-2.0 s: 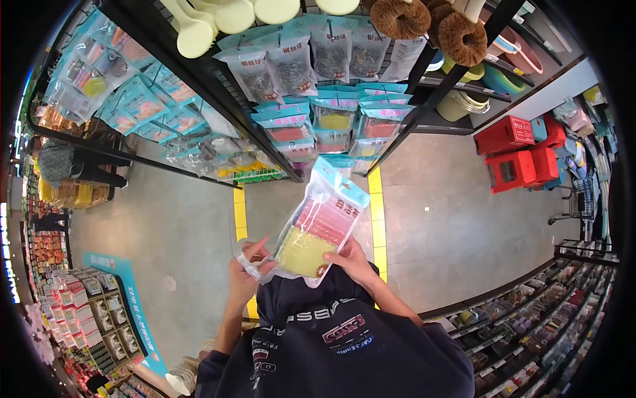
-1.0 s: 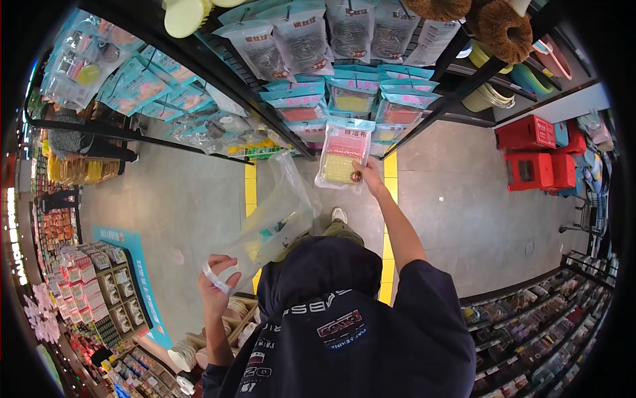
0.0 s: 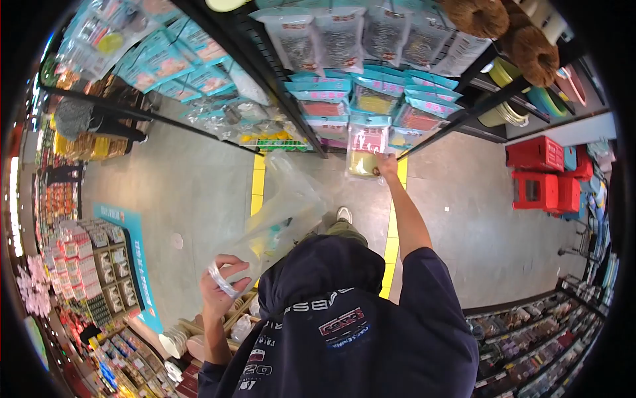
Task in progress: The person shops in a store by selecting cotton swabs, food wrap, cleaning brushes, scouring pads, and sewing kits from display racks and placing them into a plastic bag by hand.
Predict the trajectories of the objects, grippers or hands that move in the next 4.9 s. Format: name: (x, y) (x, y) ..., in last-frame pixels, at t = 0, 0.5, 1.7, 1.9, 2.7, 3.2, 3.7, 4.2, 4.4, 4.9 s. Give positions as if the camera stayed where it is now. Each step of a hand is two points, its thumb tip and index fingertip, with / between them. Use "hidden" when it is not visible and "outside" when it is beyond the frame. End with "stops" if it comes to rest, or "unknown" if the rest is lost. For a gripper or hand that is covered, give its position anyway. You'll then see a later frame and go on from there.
pink and yellow scouring pad pack: (367, 149) (354, 132) stops
translucent plastic shopping bag: (278, 221) (248, 250) (243, 234) (248, 230) (273, 213) (275, 212) (259, 218) (251, 218) (240, 233) (236, 241)
teal cleaning set pack with yellow sponge: hidden hidden (290, 220) (337, 196) (374, 129) (377, 118) (368, 108) stops
left hand: (251, 281)/(246, 266) (259, 325)/(255, 314) (238, 281)/(232, 273) (232, 274)/(225, 264) (230, 270)/(224, 258) (236, 271)/(230, 258) (238, 268)/(232, 257) (253, 287)/(247, 279) (260, 308)/(254, 305) (259, 311)/(255, 309)
right hand: (375, 153)/(389, 154) (316, 218)/(307, 215) (323, 231)/(319, 211) (358, 209)/(356, 195) (392, 133)/(388, 133) (390, 124)/(391, 126) (385, 133)/(398, 131) (273, 240)/(271, 238) (274, 230)/(274, 229) (275, 228)/(275, 224)

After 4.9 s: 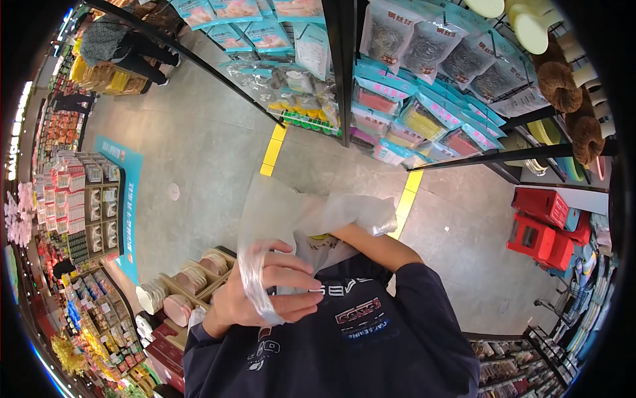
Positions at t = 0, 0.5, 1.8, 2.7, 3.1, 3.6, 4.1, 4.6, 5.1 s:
translucent plastic shopping bag: (303, 221) (291, 206) (276, 195) (306, 163) (318, 175) (310, 174) (320, 170) (313, 168) (302, 164)
steel wool scrubber pack: hidden hidden (347, 172) (368, 177) (411, 191) (384, 180) (389, 181) (482, 111) (473, 98)
sewing kit pack with dark needle case: hidden (333, 200) (451, 154) (461, 185) (415, 107) (395, 132) (375, 157) (356, 179) (341, 173)
left hand: (311, 302)/(318, 302) (287, 263)/(288, 247) (306, 234)/(308, 194) (315, 218)/(331, 200) (341, 244)/(359, 212) (332, 235)/(334, 198) (347, 235)/(346, 204) (330, 230)/(332, 204) (317, 222)/(317, 197)
right hand: (302, 207)/(301, 203) (360, 208)/(349, 198) (492, 189)/(495, 182) (484, 109)/(487, 104) (444, 113)/(427, 112) (475, 166)/(446, 139) (391, 203)/(407, 191) (498, 123)/(497, 128) (492, 103)/(491, 107)

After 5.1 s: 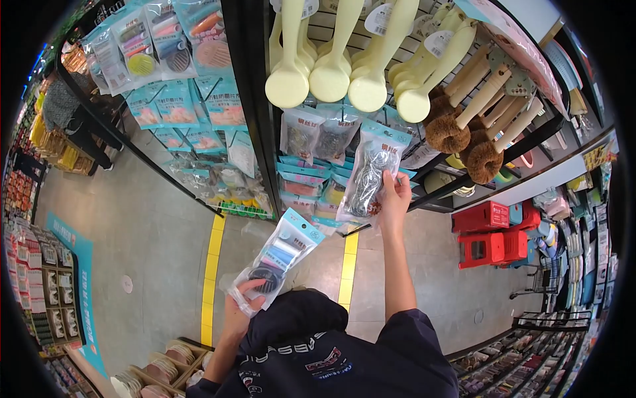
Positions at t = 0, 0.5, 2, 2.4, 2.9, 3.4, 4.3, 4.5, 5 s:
translucent plastic shopping bag: (246, 259) (207, 263) (178, 257) (177, 265) (174, 274) (171, 273) (176, 277) stops
steel wool scrubber pack: (373, 173) (369, 139) hidden hidden hidden hidden hidden hidden hidden
sewing kit pack with dark needle case: (277, 261) (250, 252) (161, 100) (182, 81) (224, 120) (255, 77) (212, 45) (221, 37) (216, 35)
left hand: (267, 301)/(263, 283) (238, 292)/(236, 276) (160, 272)/(166, 274) (172, 278)/(175, 279) (182, 280)/(184, 279) (183, 287)/(183, 280) (187, 288)/(185, 287) (188, 289)/(186, 288) unknown
right hand: (389, 172)/(389, 175) (372, 163)/(390, 158) (120, 138)/(134, 120) (128, 116)/(150, 93) (175, 127)/(193, 105) (186, 78)/(211, 50) (162, 32)/(183, 14) (175, 24)/(193, 12) (165, 54)/(167, 50)

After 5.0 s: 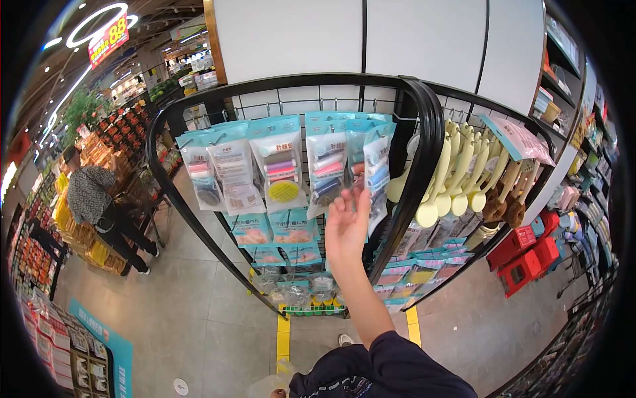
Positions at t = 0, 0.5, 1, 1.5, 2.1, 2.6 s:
translucent plastic shopping bag: (272, 384) (271, 388) (268, 391) (279, 387) (342, 364) (452, 333)
right hand: (366, 196)/(357, 191) (315, 217)/(321, 202) (313, 235)/(314, 222) (402, 378)/(406, 376) outside outside

